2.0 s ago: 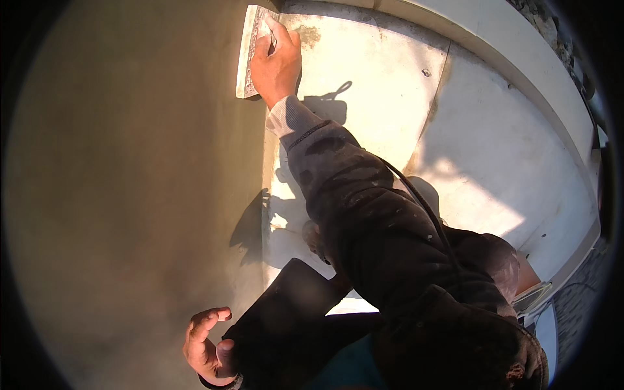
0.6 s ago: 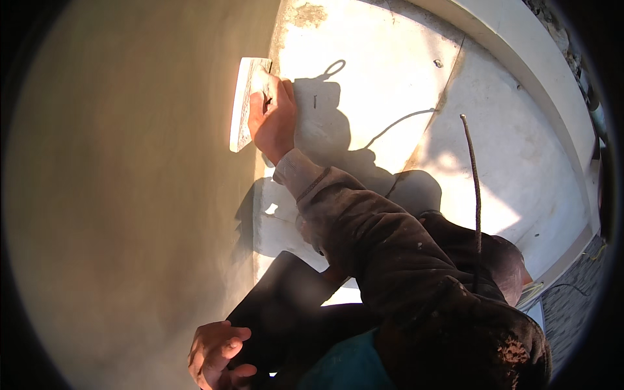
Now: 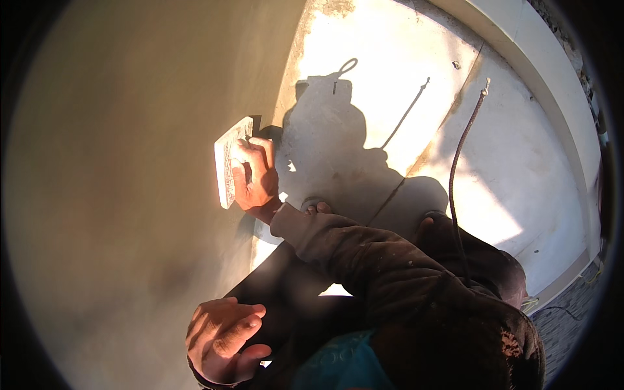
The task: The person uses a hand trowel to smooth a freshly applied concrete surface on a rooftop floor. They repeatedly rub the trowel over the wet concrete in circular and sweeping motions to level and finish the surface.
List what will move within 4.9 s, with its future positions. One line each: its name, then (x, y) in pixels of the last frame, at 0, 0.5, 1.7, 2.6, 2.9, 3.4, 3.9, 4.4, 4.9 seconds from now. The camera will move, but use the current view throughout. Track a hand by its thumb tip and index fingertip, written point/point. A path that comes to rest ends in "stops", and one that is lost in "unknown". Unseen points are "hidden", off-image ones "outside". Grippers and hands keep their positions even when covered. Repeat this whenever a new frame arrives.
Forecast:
rectangular hand trowel: (232, 161) (255, 21) outside outside outside outside outside outside (224, 2)
left hand: (275, 350)/(254, 313) (270, 346)/(247, 310) (234, 373)/(219, 359) (223, 357)/(215, 352) (233, 367)/(222, 359) (231, 366)/(222, 360) (241, 365)/(233, 360) (239, 368)/(233, 362) (237, 373)/(230, 367)
right hand: (237, 161)/(238, 141) (266, 46)/(268, 27) outside outside outside outside outside outside outside

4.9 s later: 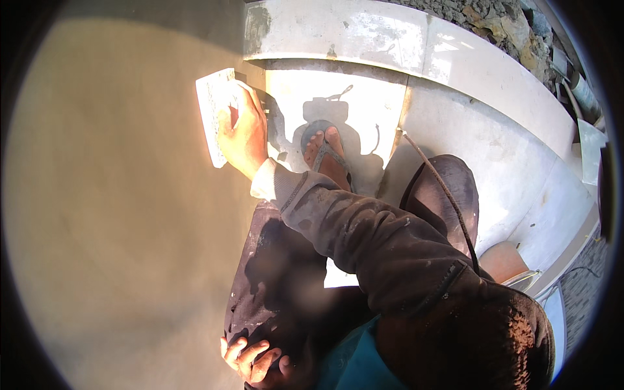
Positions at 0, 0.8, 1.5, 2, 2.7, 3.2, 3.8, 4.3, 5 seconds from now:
rectangular hand trowel: (216, 115) (236, 93) (275, 93) (239, 266) (235, 343) (244, 344) (251, 349) (250, 345) (239, 336)
left hand: (275, 355)/(270, 352) (280, 361)/(274, 355) (270, 339)/(261, 334) (289, 310)/(189, 255) (297, 357)/(200, 312) (305, 355)/(206, 315) (310, 356)/(213, 319) (309, 353)/(211, 318) (297, 341)/(201, 308)
right hand: (227, 91)/(234, 73) (238, 91)/(237, 68) (282, 89)/(289, 76) (253, 252)/(217, 222) (260, 39)/(257, 22) (296, 29)/(296, 22) (249, 32)/(252, 15) (253, 28)/(262, 14) (299, 130)/(289, 106)

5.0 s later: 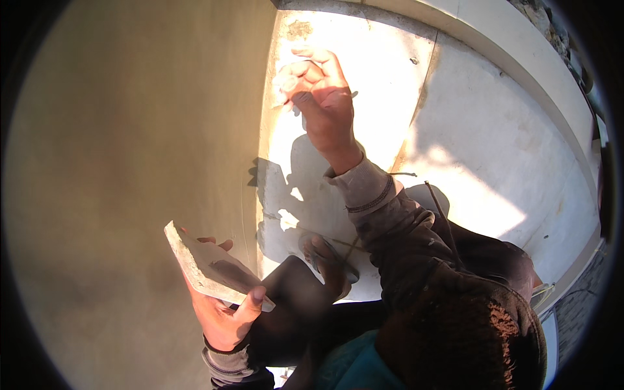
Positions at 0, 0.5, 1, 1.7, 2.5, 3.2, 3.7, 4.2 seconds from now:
rectangular hand trowel: (215, 268) (222, 208) (264, 25) (260, 78) (275, 150) (240, 171) (267, 139) (232, 102)
left hand: (266, 287)/(191, 237) (265, 284)/(190, 226) (261, 278)/(199, 239) (266, 274)/(206, 226) (261, 267)/(200, 227) (277, 311)/(235, 275) (321, 321)/(278, 287) (301, 343)/(251, 302)
right hand: (304, 83)/(300, 68) (240, 181)/(213, 138) (279, 10)/(284, 1) (269, 63)/(273, 49) (286, 137)/(289, 115) (251, 150)/(256, 131) (270, 129)/(279, 108) (242, 109)/(248, 84)

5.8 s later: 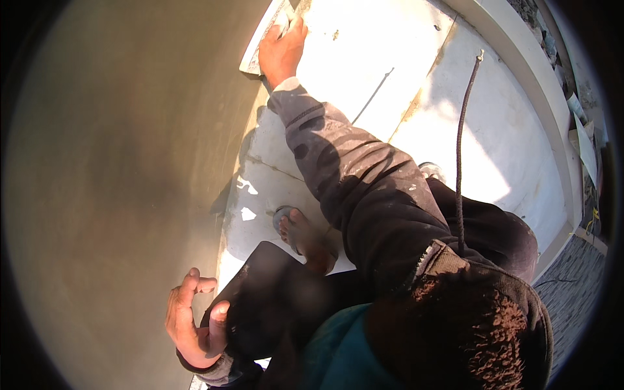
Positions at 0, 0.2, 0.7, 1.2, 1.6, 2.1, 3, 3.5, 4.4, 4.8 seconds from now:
rectangular hand trowel: (264, 34) (220, 159) (274, 12) (243, 85) (227, 141) (260, 49) (198, 88) (220, 87) (207, 183) (196, 221)
left hand: (232, 308)/(190, 270) (247, 299)/(206, 256) (228, 316)/(191, 273) (233, 318)/(189, 270) (251, 319)/(202, 263) (232, 316)/(188, 264) (243, 360)/(186, 319) (229, 335)/(208, 317) (271, 354)/(268, 341) (251, 335)/(238, 320)
right hand: (271, 36)/(283, 26) (231, 141)/(238, 120) outside outside (238, 122)/(248, 103) (273, 41)/(283, 29) (216, 80)/(229, 55) (233, 71)/(245, 50) (210, 170)/(216, 158) (201, 199)/(203, 189)

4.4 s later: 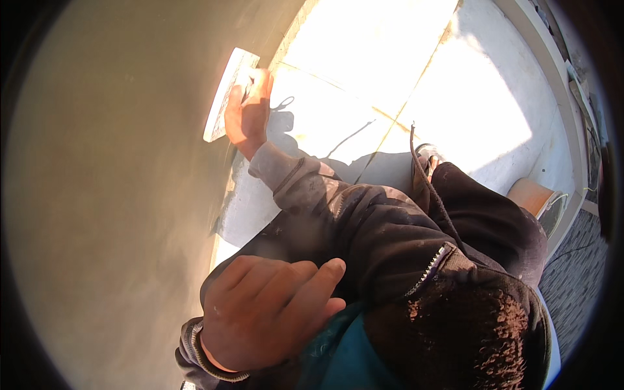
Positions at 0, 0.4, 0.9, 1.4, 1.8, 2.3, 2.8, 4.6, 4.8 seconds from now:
rectangular hand trowel: (230, 94) (208, 144) (255, 3) outside outside (224, 109) (202, 150) (285, 27) (259, 86)
left hand: (335, 294)/(334, 264) (291, 276)/(272, 252) (274, 271)/(254, 255) (249, 263)/(230, 247) (235, 275)/(225, 257) (269, 252)/(252, 223) (296, 295)/(266, 276) (279, 297)/(256, 268) (291, 295)/(264, 274)
right hand: (237, 79)/(246, 65) (218, 115)/(223, 103) (264, 1)/outside outside outside (230, 105)/(243, 85) (210, 129)/(203, 105) (302, 5)/outside (266, 77)/(271, 65)

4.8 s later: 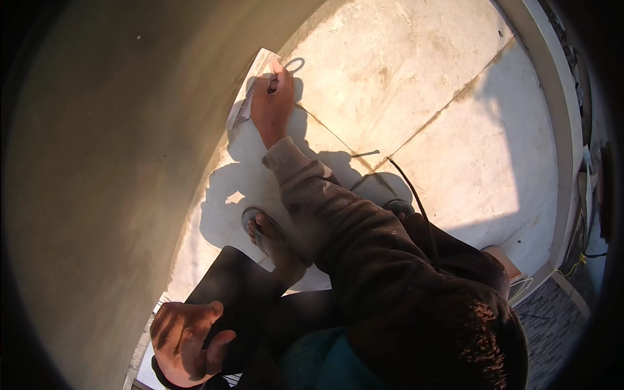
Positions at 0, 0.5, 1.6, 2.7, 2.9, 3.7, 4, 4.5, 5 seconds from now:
rectangular hand trowel: (252, 88) (281, 33) (269, 97) (200, 161) (187, 244) (279, 82) (233, 152) (219, 177) (216, 187)
left hand: (232, 328)/(212, 309) (255, 338)/(231, 315) (241, 335)/(229, 322) (229, 343)/(224, 331) (225, 341)/(221, 330) (236, 354)/(230, 343) (237, 357)/(231, 343) (234, 352)/(229, 344) (227, 343)/(222, 344)
right hand: (261, 80)/(271, 66) (300, 22)/(311, 16) (277, 82)/(285, 67) (211, 156)/(218, 147) (196, 229)/(200, 216) (283, 69)/(277, 63) (237, 144)/(235, 131) (219, 169)/(224, 154) (218, 183)/(223, 167)

